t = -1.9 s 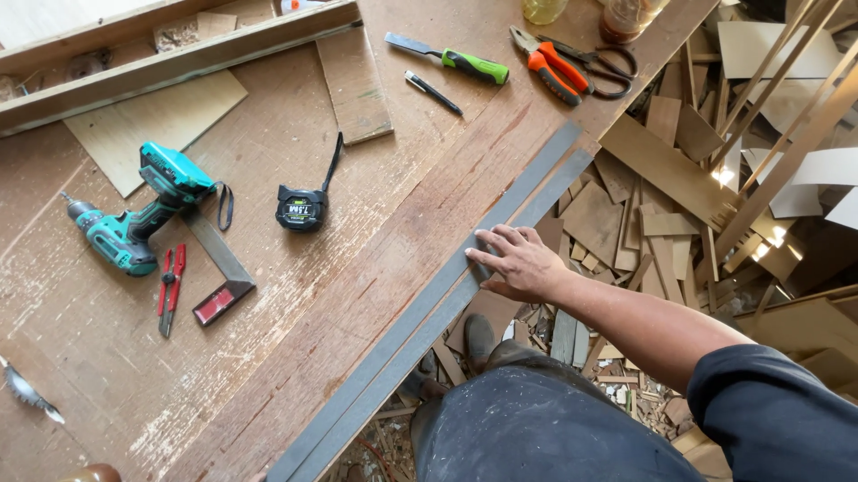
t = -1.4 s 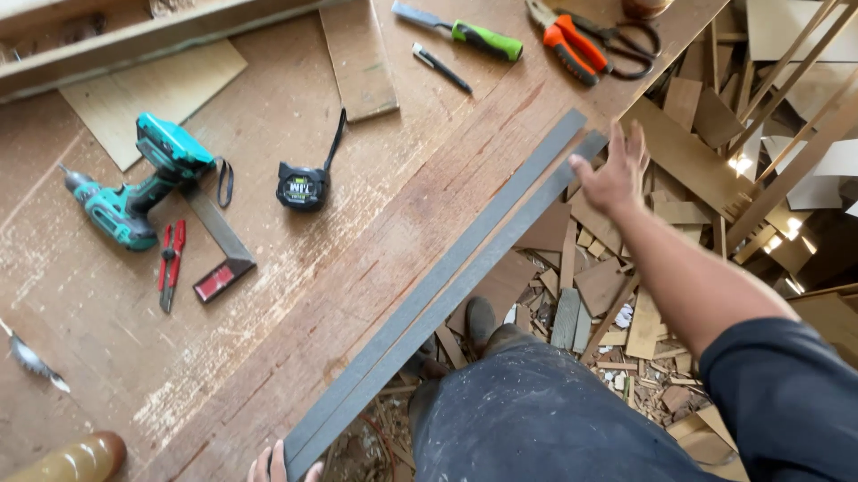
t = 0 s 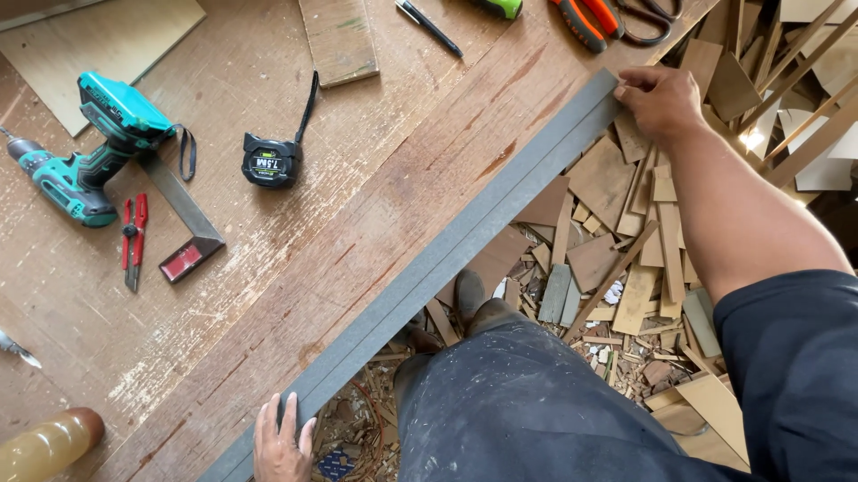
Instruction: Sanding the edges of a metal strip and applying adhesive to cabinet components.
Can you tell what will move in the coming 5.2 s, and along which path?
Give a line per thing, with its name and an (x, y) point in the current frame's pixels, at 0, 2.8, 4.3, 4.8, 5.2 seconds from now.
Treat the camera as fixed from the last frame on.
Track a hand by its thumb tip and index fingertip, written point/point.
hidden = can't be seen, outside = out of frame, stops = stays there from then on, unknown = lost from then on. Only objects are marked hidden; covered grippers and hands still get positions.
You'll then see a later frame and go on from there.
green glue spreader: hidden outside (691, 188) (616, 169) (649, 124)
plastic bottle of amber glue: (47, 449) (47, 449) outside hidden hidden
left hand: (313, 423)/(292, 397) outside outside unknown
right hand: (618, 93)/(623, 77) (281, 323)/(246, 298) (732, 179)/(682, 177) (650, 157)/(612, 159) (689, 113)/(645, 101)

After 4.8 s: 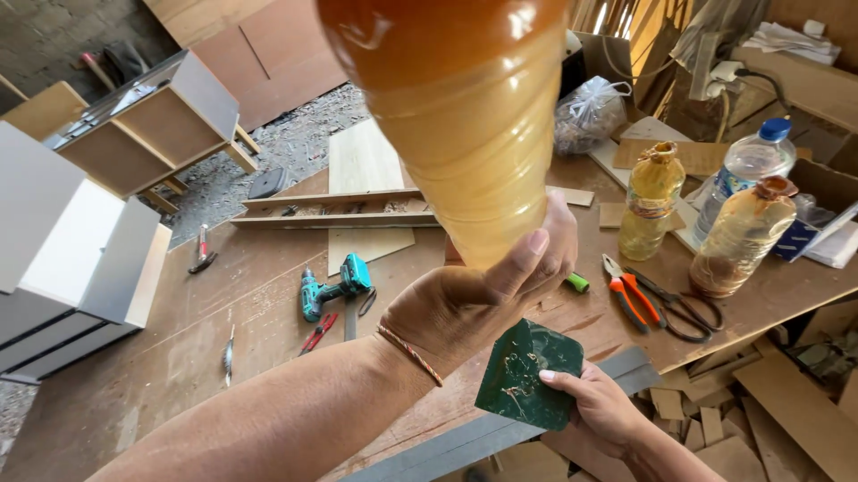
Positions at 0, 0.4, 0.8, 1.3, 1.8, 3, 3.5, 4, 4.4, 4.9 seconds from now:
green glue spreader: (530, 374) (535, 350) (533, 347) (537, 349) (528, 353) (524, 349) (526, 357) (528, 360) (532, 335) (557, 310)
plastic bottle of amber glue: (459, 120) (398, 128) (287, 130) (282, 124) (326, 131) (311, 138) (449, 237) (445, 238) (454, 261) (301, 241)
left hand: (491, 234)/(541, 214) (489, 236)/(503, 205) (477, 259)/(532, 217) (441, 259)/(475, 208) (467, 253)/(502, 189) (309, 207)/(317, 180) (323, 209)/(331, 185) (335, 191)/(345, 166) (384, 294)/(411, 246) (406, 329)/(436, 281)
right hand: (545, 372)/(533, 369) (551, 350)/(538, 340) (554, 340)/(537, 328) (562, 342)/(542, 337) (551, 348)/(531, 339) (549, 344)/(528, 321) (555, 349)/(528, 314) (558, 351)/(530, 321) (558, 328)/(530, 291) (585, 307)/(563, 279)

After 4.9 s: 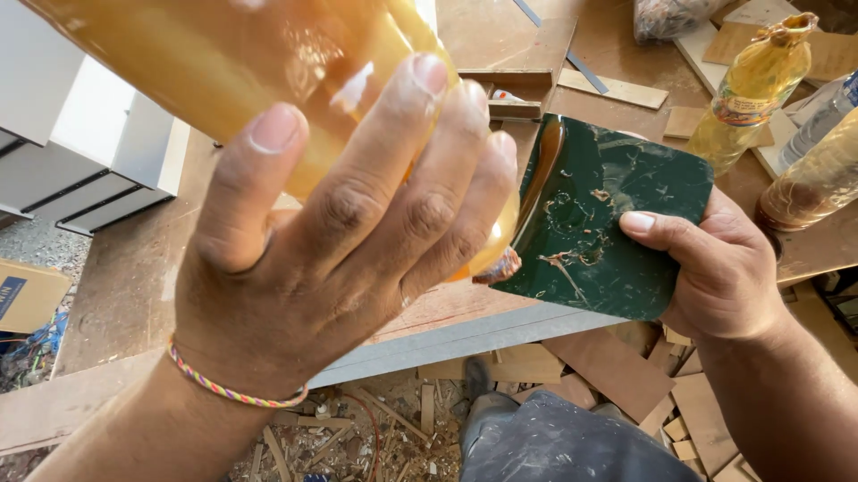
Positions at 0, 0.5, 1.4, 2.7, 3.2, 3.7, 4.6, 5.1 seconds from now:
long gray laminate strip: (442, 336) (442, 336) (442, 336) (442, 336) (468, 252) (468, 256) (466, 276) (463, 287)
long gray laminate strip: (446, 352) (446, 352) (446, 352) (446, 352) (467, 275) (466, 279) (465, 296) (463, 305)
green glue spreader: (603, 218) (599, 226) (540, 205) (669, 346) (631, 304) (680, 322) (645, 294) (679, 317)
plastic bottle of amber glue: (295, 87) (308, 123) (329, 76) (480, 178) stops
left hand: (415, 211)/(461, 150) (430, 228)/(466, 185) (365, 107)/(388, 37) (498, 206)/(451, 180) (569, 325)/(569, 303) stops
right hand: (641, 219)/(619, 182) (629, 224)/(610, 188) (545, 235)/(566, 169) (755, 356)/(684, 315) (607, 339)/(613, 302) (652, 352)/(655, 323) (618, 320)/(627, 290) (648, 342)/(655, 320)

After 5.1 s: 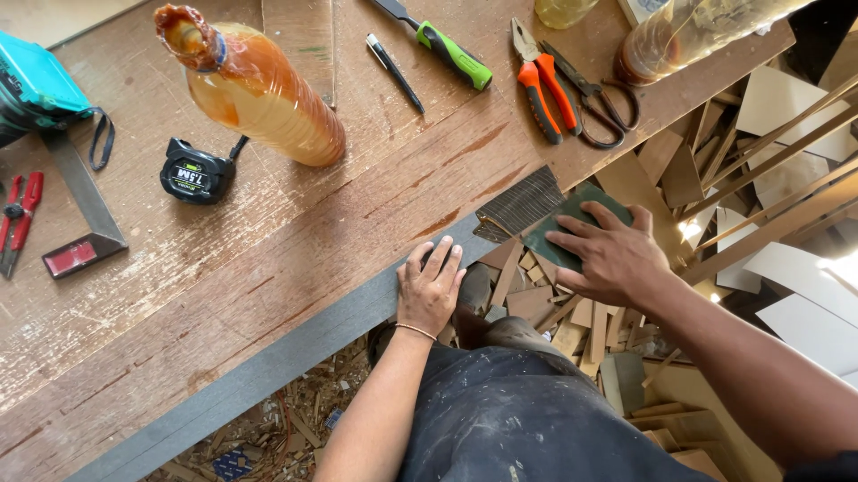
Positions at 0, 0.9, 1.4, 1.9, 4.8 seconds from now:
long gray laminate strip: (322, 317) (309, 330) (299, 334) (291, 337) (234, 367)
long gray laminate strip: (331, 336) (319, 348) (309, 352) (302, 353) (249, 383)
green glue spreader: (576, 230) (503, 227) (499, 259) (466, 255) (492, 154)
left hand: (462, 272)/(458, 250) (461, 272)/(454, 250) (437, 296)/(425, 272) (411, 302)/(406, 278) (493, 202)/(498, 183)
right hand: (553, 272)/(549, 235) (481, 274)/(482, 228) (480, 307)/(479, 259) (446, 300)/(448, 254) unknown

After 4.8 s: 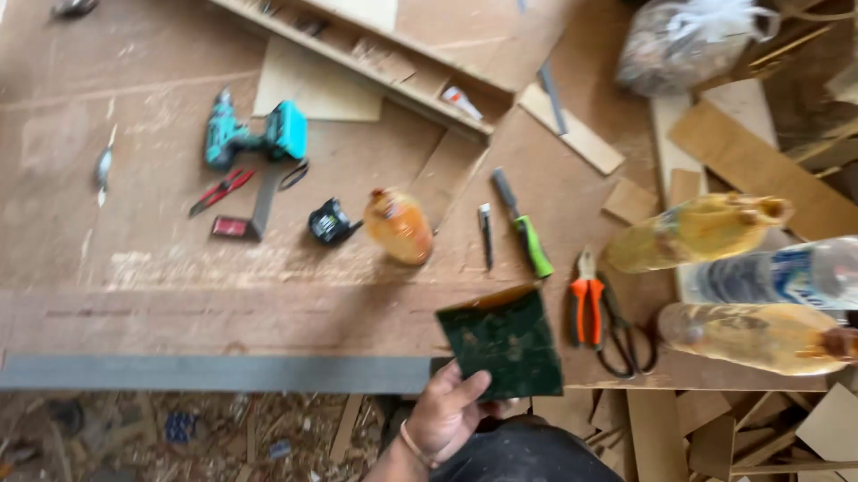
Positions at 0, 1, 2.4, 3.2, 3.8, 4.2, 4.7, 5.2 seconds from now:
long gray laminate strip: (261, 364) (261, 364) (269, 366) (257, 368) (244, 367) (224, 368) (238, 366) (222, 374)
long gray laminate strip: (261, 382) (261, 382) (266, 382) (253, 384) (234, 382) (214, 384) (243, 382) (226, 389)
green glue spreader: (500, 344) (355, 454) (401, 403) (377, 416) (325, 398) (320, 419) (290, 399) (277, 427)
left hand: (483, 375)/(495, 364) (313, 442)/(323, 416) (323, 397)/(334, 380) (318, 398)/(329, 379) (270, 397)/(280, 380) (267, 397)/(277, 378) (237, 397)/(246, 376) (214, 402)/(222, 377)
right hand: outside/(743, 260) (328, 480)/(372, 429) (365, 429)/(401, 393) (341, 437)/(379, 411) (290, 420)/(327, 386) (281, 434)/(327, 408) (255, 422)/(294, 388) (238, 450)/(282, 417)

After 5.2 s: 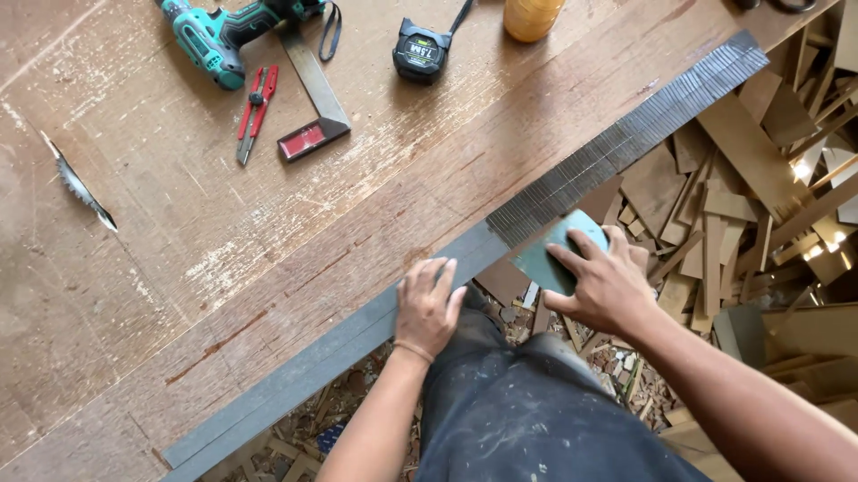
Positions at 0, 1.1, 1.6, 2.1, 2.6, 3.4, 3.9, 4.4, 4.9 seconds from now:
long gray laminate strip: (459, 250) (428, 265) (408, 277) (406, 278) (405, 278) (378, 298) (417, 266) (417, 268) (399, 281)
long gray laminate strip: (472, 264) (434, 283) (416, 293) (416, 293) (415, 294) (391, 312) (429, 279) (428, 280) (409, 294)
green glue spreader: (562, 252) (480, 264) (457, 260) (458, 261) (476, 280) (417, 283) (392, 311) (384, 309) (352, 335)
left hand: (462, 291)/(451, 262) (404, 325)/(398, 297) (386, 332)/(384, 306) (386, 332)/(385, 307) (387, 332)/(384, 306) (386, 334)/(381, 309) (342, 367)/(332, 340) (340, 371)/(331, 344) (322, 381)/(310, 356)
right hand: (543, 297)/(550, 247) (464, 308)/(473, 254) (443, 307)/(451, 255) (443, 305)/(456, 259) (463, 325)/(476, 282) (401, 328)/(416, 276) (377, 358)/(386, 305) (367, 356)/(385, 304) (337, 382)/(349, 326)

